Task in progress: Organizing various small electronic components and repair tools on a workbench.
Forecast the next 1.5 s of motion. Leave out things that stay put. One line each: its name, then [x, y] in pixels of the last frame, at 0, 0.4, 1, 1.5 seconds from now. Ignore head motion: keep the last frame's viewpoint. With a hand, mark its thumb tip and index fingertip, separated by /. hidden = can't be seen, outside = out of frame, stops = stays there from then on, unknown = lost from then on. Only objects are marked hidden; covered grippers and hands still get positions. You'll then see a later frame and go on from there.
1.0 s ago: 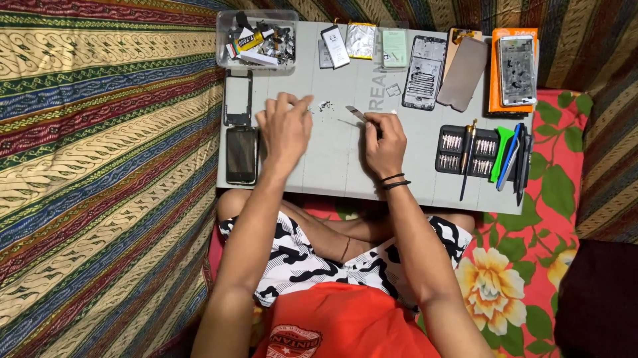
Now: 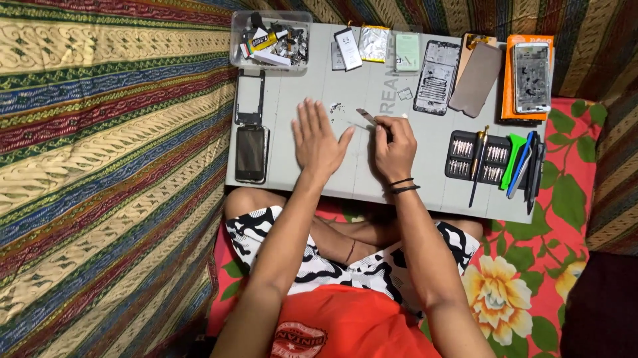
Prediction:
left hand: [353, 129]/[318, 103] [331, 113]/[289, 97] [356, 116]/[329, 86] [332, 102]/[297, 86]

